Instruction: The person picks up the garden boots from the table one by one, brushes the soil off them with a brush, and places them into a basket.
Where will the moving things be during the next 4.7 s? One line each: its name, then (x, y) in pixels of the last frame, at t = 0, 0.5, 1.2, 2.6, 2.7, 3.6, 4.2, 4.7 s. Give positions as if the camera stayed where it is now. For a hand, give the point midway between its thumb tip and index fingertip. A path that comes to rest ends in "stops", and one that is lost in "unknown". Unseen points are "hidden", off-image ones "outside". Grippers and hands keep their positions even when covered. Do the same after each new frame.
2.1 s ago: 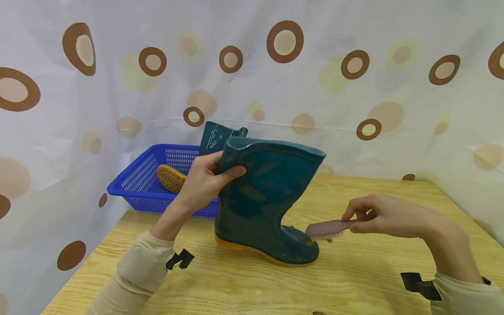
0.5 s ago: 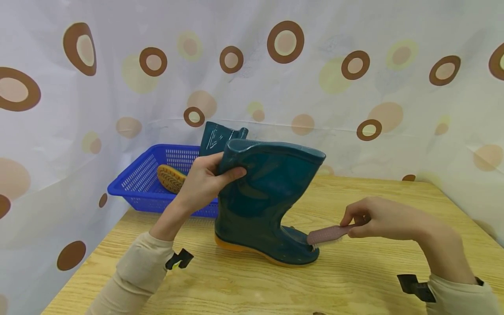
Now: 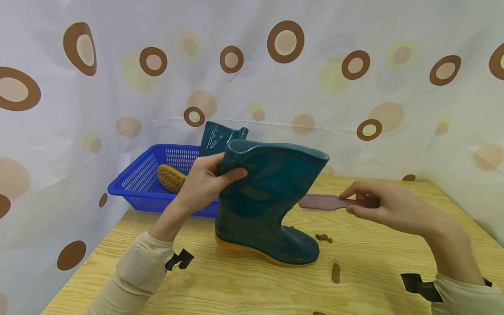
teal rubber garden boot: (265, 203) (265, 203) (268, 214) (256, 215) (258, 216) (288, 200) (303, 197) (294, 205)
pink scrubbing brush: (337, 203) (346, 192) (347, 204) (306, 246) (308, 239) (330, 225) (327, 229) (319, 225)
left hand: (252, 169) (253, 170) (253, 160) (234, 154) (238, 152) (301, 122) (341, 137) (334, 152)
right hand: (345, 205) (346, 195) (342, 208) (312, 245) (316, 239) (334, 224) (334, 227) (329, 225)

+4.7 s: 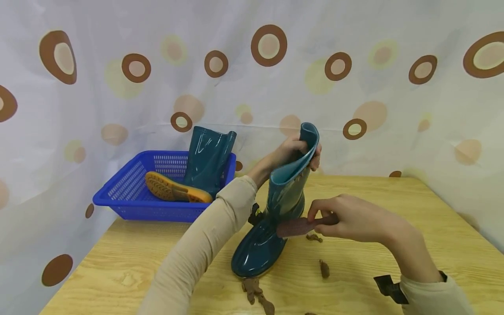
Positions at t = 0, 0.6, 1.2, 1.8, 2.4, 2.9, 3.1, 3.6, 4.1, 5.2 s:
teal rubber garden boot: (282, 207) (277, 208) (276, 209) (272, 213) (274, 206) (283, 200) (284, 201) (285, 205) stops
pink scrubbing brush: (306, 226) (301, 225) (302, 225) (301, 225) (305, 220) (312, 214) (315, 212) (318, 192) (317, 172) (323, 172)
left hand: (319, 153) (313, 144) (279, 151) (280, 196) (265, 191) (263, 178) (265, 179) (266, 180) (263, 186) (263, 188)
right hand: (315, 225) (312, 224) (312, 224) (310, 222) (315, 219) (322, 216) (325, 214) (327, 198) (328, 183) (335, 184)

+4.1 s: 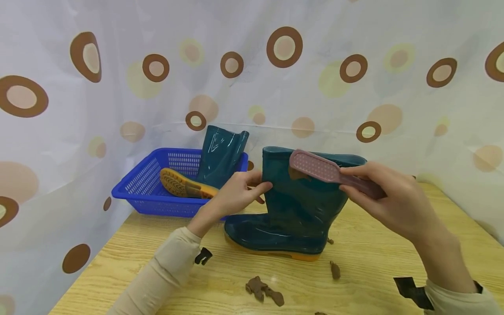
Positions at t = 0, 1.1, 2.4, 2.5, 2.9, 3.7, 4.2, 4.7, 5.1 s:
pink scrubbing brush: (334, 173) (340, 173) (338, 178) (336, 178) (332, 187) (334, 180) (331, 184) (330, 193) (336, 191)
right hand: (345, 185) (352, 185) (349, 190) (345, 189) (341, 197) (344, 192) (340, 193) (342, 202) (345, 200)

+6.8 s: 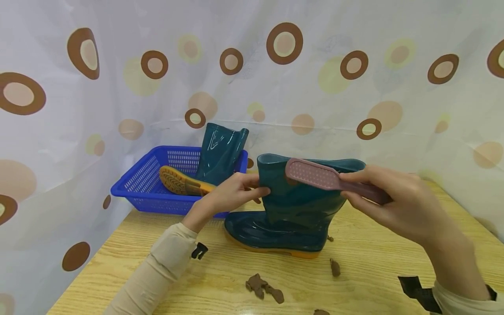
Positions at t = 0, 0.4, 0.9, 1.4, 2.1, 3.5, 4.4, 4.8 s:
pink scrubbing brush: (335, 179) (322, 191) (325, 207) (331, 182) (333, 191) (334, 187) (341, 180) (326, 196)
right hand: (345, 191) (334, 201) (337, 215) (341, 193) (342, 199) (343, 196) (350, 192) (337, 203)

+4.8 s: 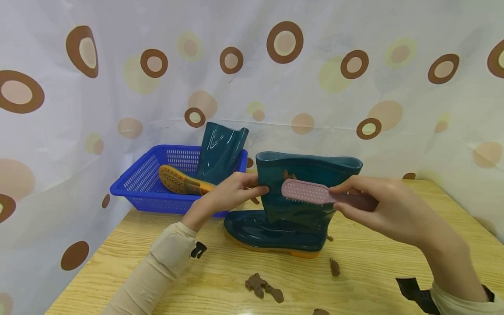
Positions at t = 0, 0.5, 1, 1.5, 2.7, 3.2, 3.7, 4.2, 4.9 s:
pink scrubbing brush: (327, 195) (335, 178) (317, 188) (320, 197) (325, 197) (341, 178) (328, 183) (334, 195) (324, 181)
right hand: (337, 203) (343, 189) (328, 197) (329, 204) (337, 206) (347, 188) (335, 193) (344, 202) (332, 190)

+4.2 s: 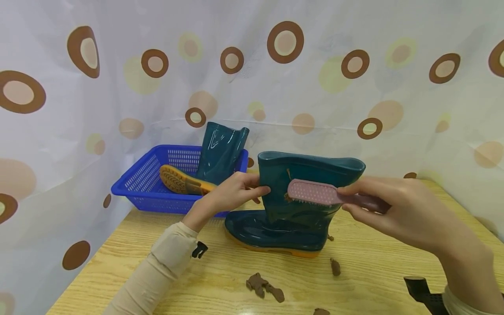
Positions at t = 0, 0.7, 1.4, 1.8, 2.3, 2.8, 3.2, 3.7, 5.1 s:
teal rubber garden boot: (295, 207) (296, 206) (296, 206) (295, 205) (295, 204) (295, 204) (295, 204) (295, 204) (304, 174)
pink scrubbing brush: (335, 195) (325, 181) (343, 187) (335, 193) (333, 230) (328, 228) (329, 227) (333, 225) (384, 209)
left hand: (274, 189) (275, 190) (275, 188) (274, 189) (273, 189) (273, 189) (273, 189) (274, 188) (283, 150)
right hand: (345, 202) (332, 190) (350, 198) (345, 203) (342, 229) (336, 227) (337, 226) (342, 224) (393, 208)

